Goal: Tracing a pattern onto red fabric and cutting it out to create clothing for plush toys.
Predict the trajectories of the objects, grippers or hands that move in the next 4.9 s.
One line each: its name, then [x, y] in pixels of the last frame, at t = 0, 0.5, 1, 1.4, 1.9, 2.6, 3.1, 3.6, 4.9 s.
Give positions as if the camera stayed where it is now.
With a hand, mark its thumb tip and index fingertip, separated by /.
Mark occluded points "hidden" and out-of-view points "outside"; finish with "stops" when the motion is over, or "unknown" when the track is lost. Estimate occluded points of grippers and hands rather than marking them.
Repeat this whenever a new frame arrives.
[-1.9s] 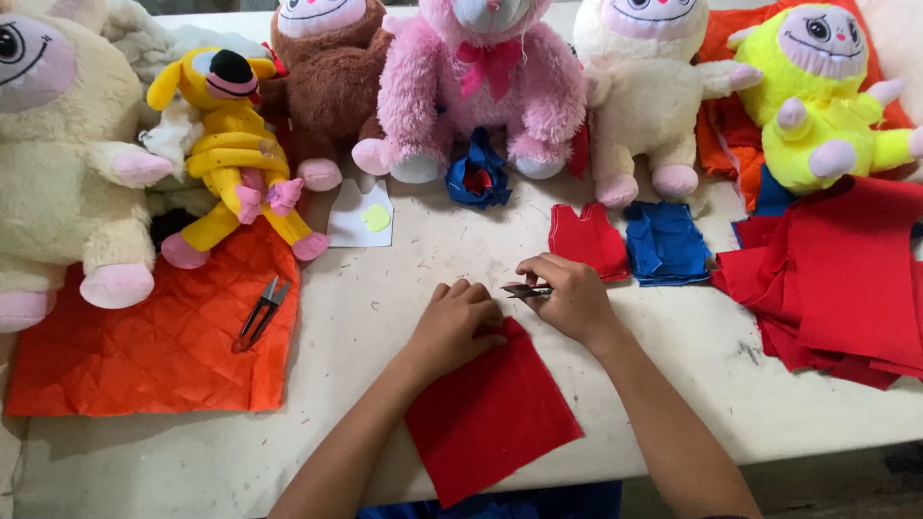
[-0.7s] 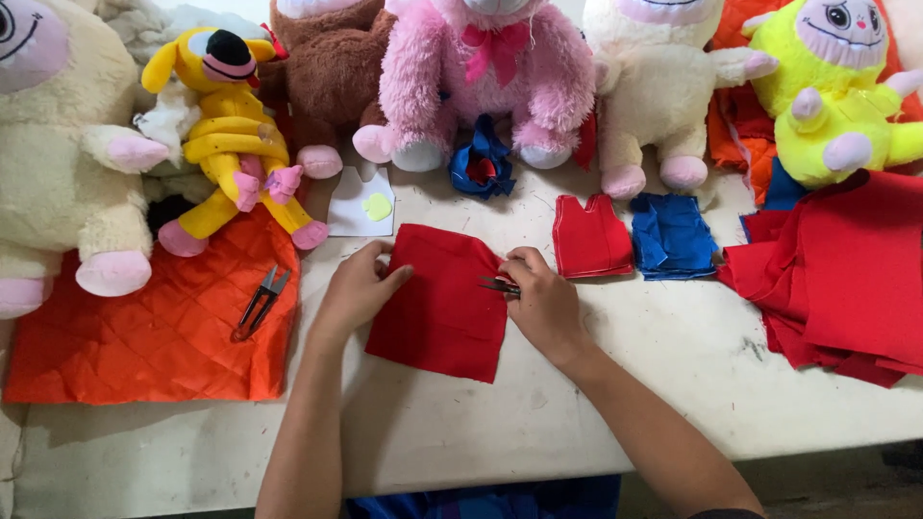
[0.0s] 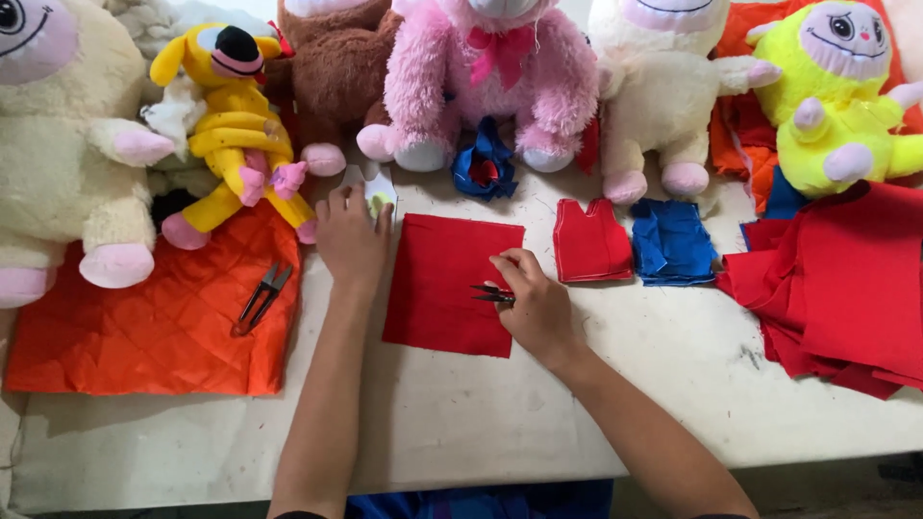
red fabric square: [453, 284] [453, 284] [453, 284] [453, 284] [453, 284] [453, 284] [453, 284] [453, 284] [473, 287]
dark thread snips: [495, 294] [495, 298] [511, 297] [510, 288] [507, 291] [504, 294] [541, 269] [575, 265] [526, 281]
white paper vest pattern: [368, 195] [368, 195] [368, 195] [368, 195] [369, 194] [359, 180] [426, 214] [474, 258] [448, 263]
yellow tailor's chalk: [379, 205] [381, 200] [465, 232] [494, 270] [492, 274] [486, 279] [513, 254] [549, 248] [511, 282]
left hand: [389, 204]/[362, 184] [386, 211]/[377, 194] [455, 243]/[462, 226] [458, 240]/[454, 222] [394, 221]/[336, 177] [350, 191]/[334, 162] [415, 212]/[402, 184] [460, 245]/[464, 223] [466, 288]/[426, 258]
right hand: [487, 287]/[491, 265] [497, 296]/[488, 270] [493, 277]/[497, 250] [498, 272]/[494, 264] [497, 276]/[492, 269] [489, 280]/[484, 272] [524, 255]/[523, 248] [558, 242]/[555, 229] [512, 272]/[501, 263]

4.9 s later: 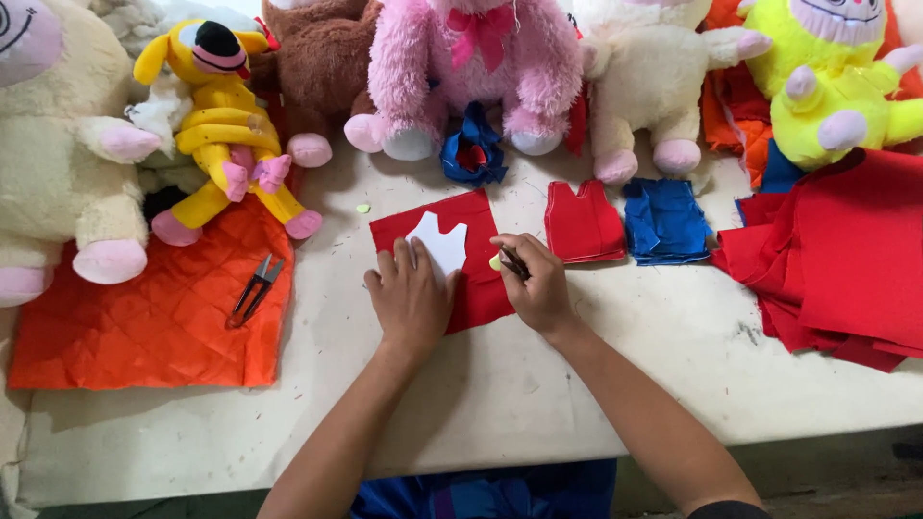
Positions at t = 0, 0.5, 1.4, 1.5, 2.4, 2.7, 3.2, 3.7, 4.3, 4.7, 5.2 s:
red fabric square: [459, 268] [438, 253] [437, 252] [437, 252] [437, 252] [437, 252] [437, 252] [437, 252] [453, 259] [453, 266] [467, 267]
dark thread snips: [515, 262] [513, 260] [525, 251] [524, 252] [534, 248] [543, 244] [537, 245] [533, 249] [461, 322] [481, 301] [513, 263]
white paper vest pattern: [436, 248] [435, 241] [454, 223] [456, 223] [457, 233] [456, 234] [463, 247] [467, 238] [451, 213] [427, 226] [428, 255]
yellow tailor's chalk: [498, 262] [494, 260] [501, 251] [502, 252] [509, 247] [518, 242] [509, 244] [508, 250] hidden hidden hidden
left hand: [457, 273]/[417, 245] [459, 278]/[447, 248] [458, 260]/[465, 231] [458, 261]/[465, 232] [443, 247]/[458, 237] [437, 256]/[456, 240] [476, 278]/[466, 250] [469, 266]/[471, 236] [448, 244]/[443, 213] [432, 251]/[419, 223] [435, 255]/[408, 239]
right hand: [500, 254]/[489, 245] [500, 248]/[488, 239] [509, 240]/[497, 231] [510, 240]/[499, 230] [519, 235]/[508, 224] [529, 227]/[518, 218] [521, 232]/[511, 223] [520, 234]/[504, 232] [455, 321]/[465, 291] [494, 295]/[479, 290] [520, 275]/[523, 253]

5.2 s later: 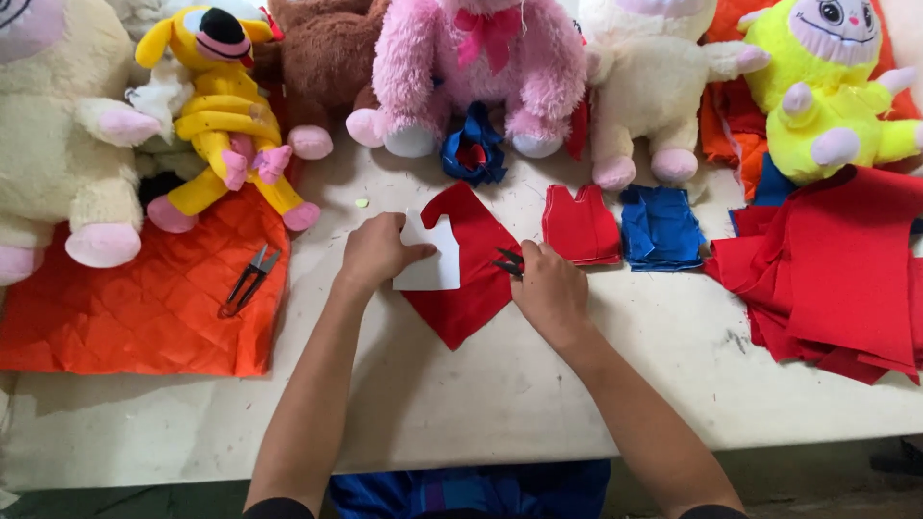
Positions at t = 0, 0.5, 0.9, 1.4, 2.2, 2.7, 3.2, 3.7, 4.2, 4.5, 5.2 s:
red fabric square: [467, 265] [473, 272] [448, 257] stops
dark thread snips: [511, 264] [521, 195] [514, 234] [578, 207] [582, 206] [578, 205] stops
white paper vest pattern: [427, 252] [418, 287] [412, 267] [485, 244] [494, 241] stops
left hand: [434, 253]/[407, 235] [415, 280]/[407, 287] [413, 257]/[402, 268] [501, 283]/[497, 253] [510, 265]/[517, 240] stops
right hand: [517, 277]/[521, 255] [514, 213]/[523, 219] [500, 246]/[503, 246] [557, 197]/[566, 186] [567, 194]/[580, 179] [564, 192]/[578, 178] [561, 191]/[572, 183] stops

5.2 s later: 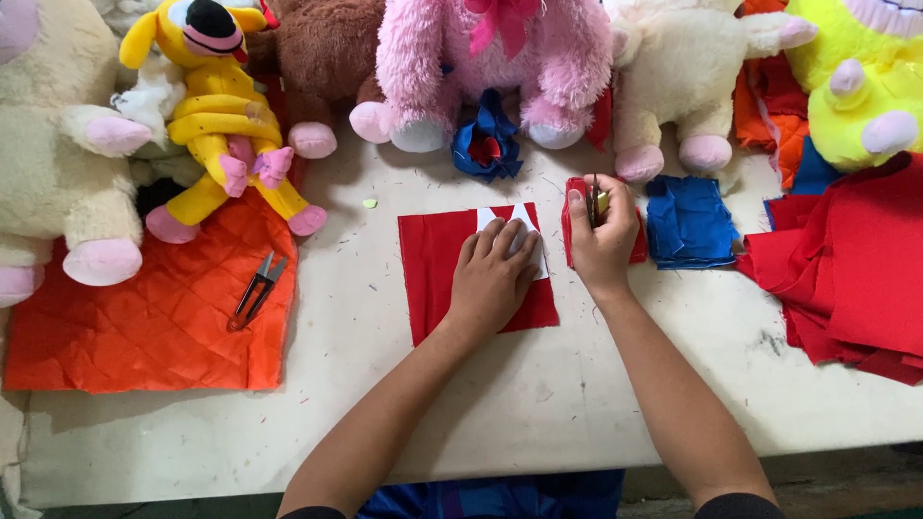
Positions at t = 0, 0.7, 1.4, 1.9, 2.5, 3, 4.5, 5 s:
dark thread snips: [593, 200] [591, 200] [607, 180] [557, 188] [552, 196] [542, 203] [533, 192] [533, 208]
yellow tailor's chalk: [601, 203] [599, 201] [584, 186] [548, 206] [548, 218] [542, 227] [531, 213] [536, 219]
right hand: [577, 189]/[589, 178] [572, 190]/[586, 181] [577, 188]/[583, 155] [548, 207]/[550, 206] [549, 214]/[546, 206] [542, 219]/[534, 210] [534, 205]/[532, 196] [548, 225]/[537, 215]

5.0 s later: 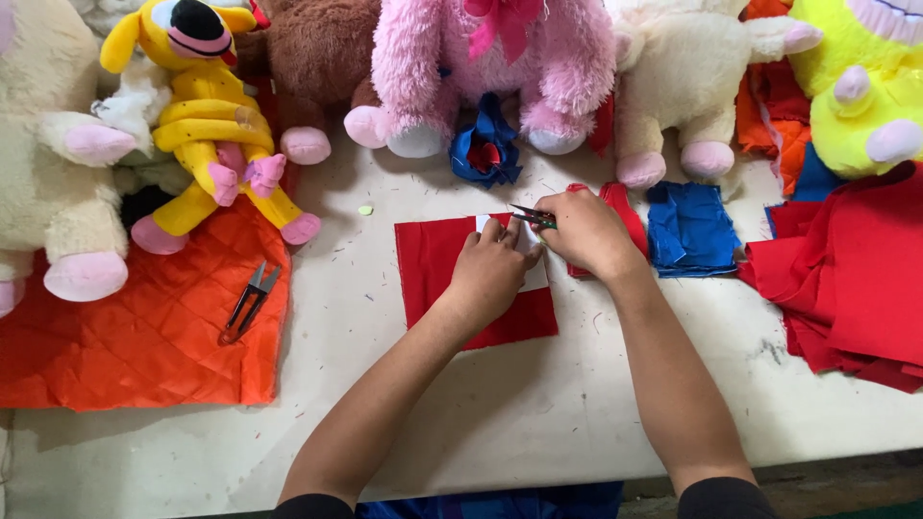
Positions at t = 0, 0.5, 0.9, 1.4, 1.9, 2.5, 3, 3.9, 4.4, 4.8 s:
dark thread snips: [534, 215] [562, 196] [563, 194] [558, 194] [529, 197] [501, 200] [491, 195] [486, 206] [486, 220] [487, 221]
yellow tailor's chalk: [537, 226] [558, 218] [557, 216] [555, 213] [523, 216] [504, 223] [500, 222] [495, 216] hidden hidden
right hand: [549, 232]/[538, 221] [563, 216]/[556, 205] [560, 214]/[552, 201] [557, 211]/[551, 199] [527, 216]/[525, 203] [509, 222]/[503, 211] [499, 216]/[503, 211] [502, 223]/[490, 213] [510, 227]/[487, 216] [516, 228]/[494, 221]

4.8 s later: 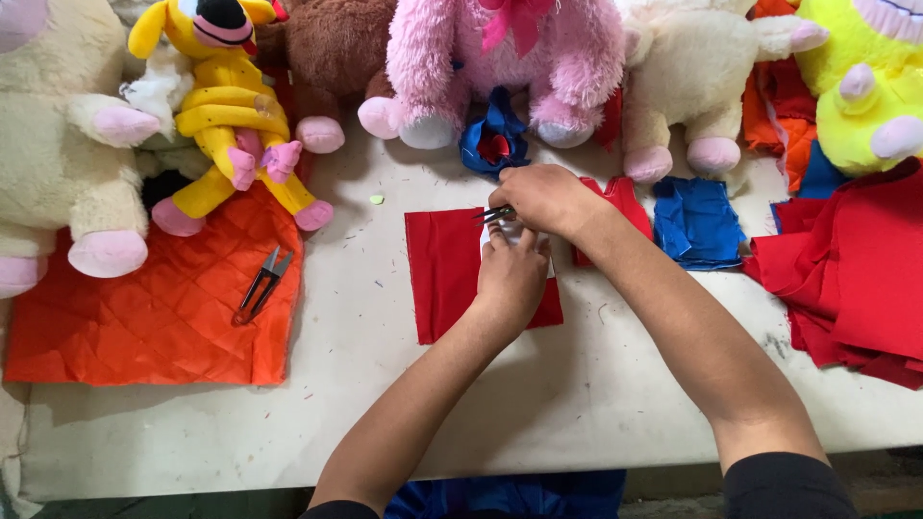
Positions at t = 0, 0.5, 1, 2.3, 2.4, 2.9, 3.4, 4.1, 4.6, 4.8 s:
dark thread snips: [496, 213] [502, 208] [519, 181] [461, 207] [465, 205] [471, 184] [469, 192] [464, 190] [485, 178] [495, 171]
yellow tailor's chalk: hidden hidden [524, 197] hidden hidden hidden [484, 226] [487, 197] [489, 174] [489, 192]
left hand: [522, 272]/[542, 248] [521, 278]/[540, 251] [523, 277]/[542, 249] [527, 269]/[526, 257] [526, 270]/[525, 259] [526, 275]/[531, 254] [519, 285]/[533, 258] [530, 275]/[526, 257] [523, 279]/[532, 251] [514, 282]/[537, 246]
right hand: [524, 221]/[503, 214] [528, 205]/[505, 204] [537, 191]/[518, 181] [472, 229]/[482, 234] [474, 227]/[484, 235] [477, 213]/[491, 207] [474, 220]/[490, 207] [482, 214]/[491, 210] [482, 179]/[491, 167] [487, 179]/[493, 165]

